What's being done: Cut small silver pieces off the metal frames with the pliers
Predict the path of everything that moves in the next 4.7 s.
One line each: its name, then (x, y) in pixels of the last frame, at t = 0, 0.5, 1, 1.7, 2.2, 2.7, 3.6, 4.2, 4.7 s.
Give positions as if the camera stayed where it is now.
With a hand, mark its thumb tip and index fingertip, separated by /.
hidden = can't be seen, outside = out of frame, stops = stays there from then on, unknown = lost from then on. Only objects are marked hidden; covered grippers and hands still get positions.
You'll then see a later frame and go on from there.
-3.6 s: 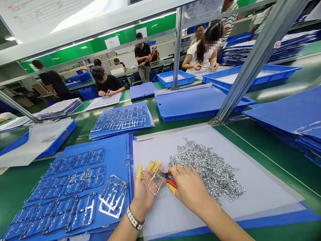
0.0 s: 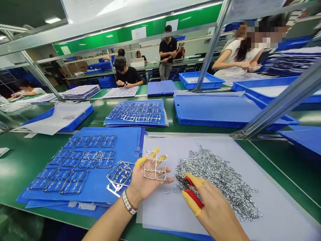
red-handled cutting pliers: (190, 189) (171, 186) (168, 185) (172, 176) (183, 179) (180, 180) (175, 188) (186, 178) (166, 190)
silver metal frame: (155, 166) (164, 173) (164, 174) (165, 177) (165, 176) (165, 175) (164, 173) (165, 174) (166, 169)
left hand: (147, 155)/(159, 149) (159, 159)/(168, 157) (162, 162)/(170, 160) (161, 161)/(171, 162) (160, 161)/(172, 163) (160, 161)/(173, 166) (159, 160)/(173, 166) (164, 167)/(169, 161) (157, 161)/(158, 153)
right hand: (187, 190)/(185, 175) (172, 184)/(171, 173) (176, 185)/(172, 178) (175, 174)/(173, 167) (182, 179)/(183, 170) (184, 179)/(181, 173) (180, 187)/(178, 177) (179, 179)/(179, 175) (174, 188)/(165, 181)

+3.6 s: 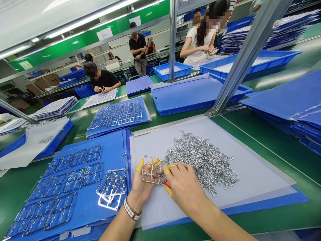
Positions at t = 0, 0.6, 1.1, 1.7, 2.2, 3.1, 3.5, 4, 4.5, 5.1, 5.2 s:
red-handled cutting pliers: (165, 181) (171, 168) (155, 187) (156, 176) (157, 177) (156, 178) (160, 169) (163, 170) (164, 173) (162, 175) (162, 178)
left hand: (145, 158)/(158, 160) (149, 164)/(155, 157) (141, 161)/(144, 152) (138, 159)/(149, 153) (140, 160)/(150, 154) (140, 159)/(151, 154) (141, 159)/(152, 155) (141, 160)/(152, 155) (137, 159)/(149, 154) (135, 159)/(147, 154) (135, 159)/(147, 154)
right hand: (169, 178)/(165, 169) (165, 171)/(165, 167) (162, 181)/(152, 178) (156, 177)/(156, 166) (158, 176)/(158, 167) (160, 175)/(158, 169) (162, 169)/(162, 163) (165, 169)/(165, 165) (164, 172)/(167, 167) (166, 175)/(166, 171) (164, 178)/(164, 172)

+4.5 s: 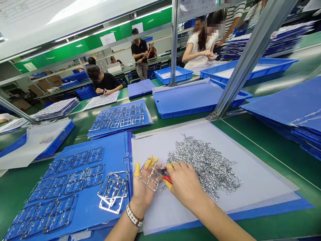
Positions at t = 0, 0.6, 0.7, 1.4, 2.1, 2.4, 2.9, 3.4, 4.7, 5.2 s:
red-handled cutting pliers: (166, 176) (164, 178) (164, 181) (181, 181) (181, 179) (184, 180) (170, 185) (165, 181) (163, 170) (162, 170)
silver metal frame: (94, 175) (94, 175) (94, 175) (94, 175) (92, 180) (86, 168) (148, 168) (155, 169) (155, 171) (155, 171)
left hand: (139, 161)/(151, 156) (137, 161)/(149, 156) (137, 161)/(149, 156) (152, 176)/(157, 160) (95, 187)/(102, 164) (93, 175)/(90, 153) (142, 158)/(153, 151) (146, 161)/(155, 153) (149, 163)/(155, 155) (149, 162)/(155, 154)
right hand: (166, 175)/(168, 170) (168, 178)/(167, 174) (166, 181)/(166, 174) (181, 180)/(179, 173) (178, 180)/(175, 165) (179, 181)/(176, 166) (170, 184)/(164, 167) (165, 180)/(160, 167) (165, 169)/(163, 161) (165, 168)/(164, 163)

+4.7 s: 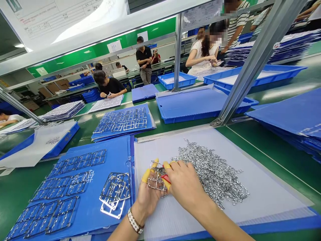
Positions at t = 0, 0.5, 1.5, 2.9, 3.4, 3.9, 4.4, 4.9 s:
red-handled cutting pliers: (165, 176) (165, 176) (173, 178) (167, 186) (176, 168) (155, 205) (161, 185) (161, 185)
silver metal frame: (157, 177) (158, 177) (159, 177) (156, 174) (163, 180) (154, 176) (153, 179) (153, 179)
left hand: (151, 168)/(157, 160) (151, 167)/(158, 159) (151, 167)/(164, 165) (148, 166)/(162, 164) (169, 191)/(160, 166) (144, 165)/(156, 159) stops
right hand: (168, 174)/(166, 166) (167, 174)/(166, 169) (175, 177)/(174, 171) (175, 185)/(171, 181) (168, 171)/(169, 169) (162, 203)/(151, 194) (161, 187)/(161, 177) (161, 186)/(161, 178)

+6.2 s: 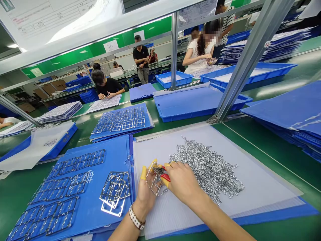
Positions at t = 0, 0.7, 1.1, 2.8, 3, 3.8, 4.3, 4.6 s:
red-handled cutting pliers: (164, 174) (169, 179) (166, 179) hidden hidden (181, 183) (166, 189) (164, 189)
silver metal frame: (155, 177) (153, 177) (153, 177) (116, 187) (113, 188) (113, 188) hidden hidden
silver metal frame: (97, 157) (97, 157) (97, 157) (97, 157) (89, 160) (147, 174) (157, 177) (157, 177)
left hand: (146, 165)/(156, 160) (142, 163)/(154, 161) (142, 165)/(153, 161) (120, 181)/(118, 162) (106, 167)/(105, 150) (132, 160)/(149, 153) (148, 163)/(160, 158) (148, 163)/(159, 158)
right hand: (165, 174)/(167, 171) (169, 179)/(172, 175) (168, 179)/(170, 175) unknown

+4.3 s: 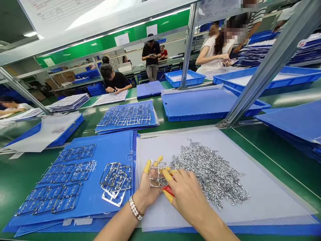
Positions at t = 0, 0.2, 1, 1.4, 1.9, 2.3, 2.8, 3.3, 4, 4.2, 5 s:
red-handled cutting pliers: (167, 187) (165, 187) (164, 186) (163, 184) (166, 176) (165, 178) (175, 179) (172, 178) (172, 188) (172, 188) (149, 195)
left hand: (151, 159)/(163, 157) (151, 159)/(162, 156) (151, 160)/(162, 157) (151, 160)/(162, 158) (153, 160)/(165, 159) (154, 161)/(166, 161) (153, 161)/(171, 169) (154, 162)/(171, 170) (154, 161)/(171, 169) (152, 160)/(169, 166) (145, 158)/(153, 152)
right hand: (167, 185)/(163, 170) (166, 185)/(162, 170) (168, 184)/(167, 181) (169, 183)/(166, 180) (170, 173)/(166, 165) (170, 173)/(167, 169) (177, 178)/(176, 170) (180, 176)/(175, 172) (178, 186)/(173, 178) (179, 186)/(175, 179) (161, 190)/(150, 180)

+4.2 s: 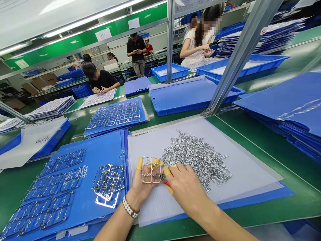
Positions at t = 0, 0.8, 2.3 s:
red-handled cutting pliers: (165, 181) (143, 191) (158, 167)
left hand: (144, 157)/(160, 161) (136, 156)/(145, 149) (140, 158)/(151, 154)
right hand: (172, 178)/(167, 171) (154, 185)/(142, 177) (160, 167)/(160, 162)

